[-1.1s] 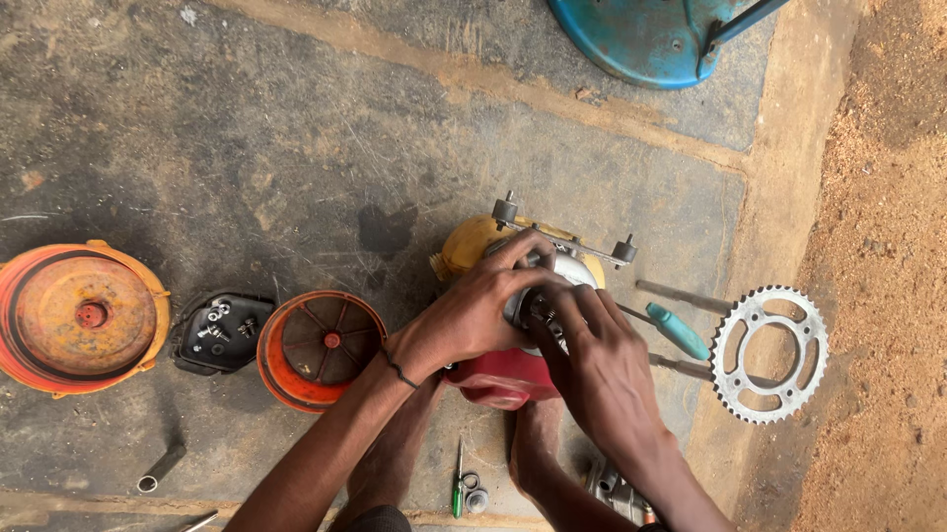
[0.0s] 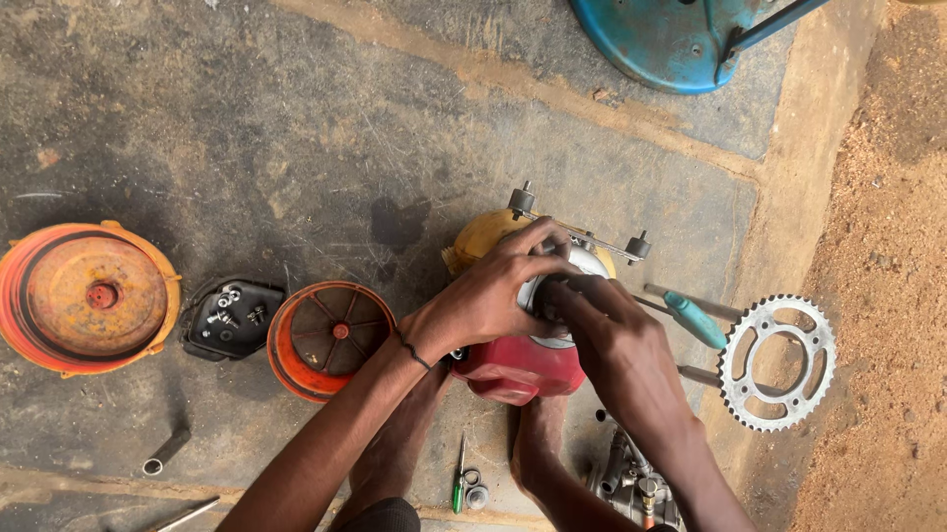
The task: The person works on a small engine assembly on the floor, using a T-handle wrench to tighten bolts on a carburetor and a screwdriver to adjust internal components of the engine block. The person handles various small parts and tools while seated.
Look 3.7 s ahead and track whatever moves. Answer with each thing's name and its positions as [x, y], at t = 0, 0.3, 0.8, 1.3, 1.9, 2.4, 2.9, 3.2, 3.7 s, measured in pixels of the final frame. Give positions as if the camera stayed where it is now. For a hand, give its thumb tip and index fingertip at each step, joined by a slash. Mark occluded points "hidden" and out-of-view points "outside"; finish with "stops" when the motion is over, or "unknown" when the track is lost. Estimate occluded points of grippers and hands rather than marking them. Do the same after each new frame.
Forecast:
teal T-handle wrench: [688, 318] [691, 306] [689, 286] [690, 286] [696, 285] [690, 298] stops
left hand: [554, 340]/[578, 280] [557, 338]/[579, 279] [559, 327]/[575, 269] [562, 329]/[572, 269] [554, 321]/[571, 263] [562, 325]/[576, 268] [564, 323]/[575, 268] [557, 323]/[573, 266] [564, 336]/[585, 278]
right hand: [567, 315]/[551, 299] [567, 311]/[568, 277] [567, 315]/[551, 283] [555, 298]/[544, 277] [558, 292]/[565, 275] [570, 308]/[561, 291] [555, 303]/[560, 278] [557, 284]/[565, 278] [597, 341]/[588, 297]

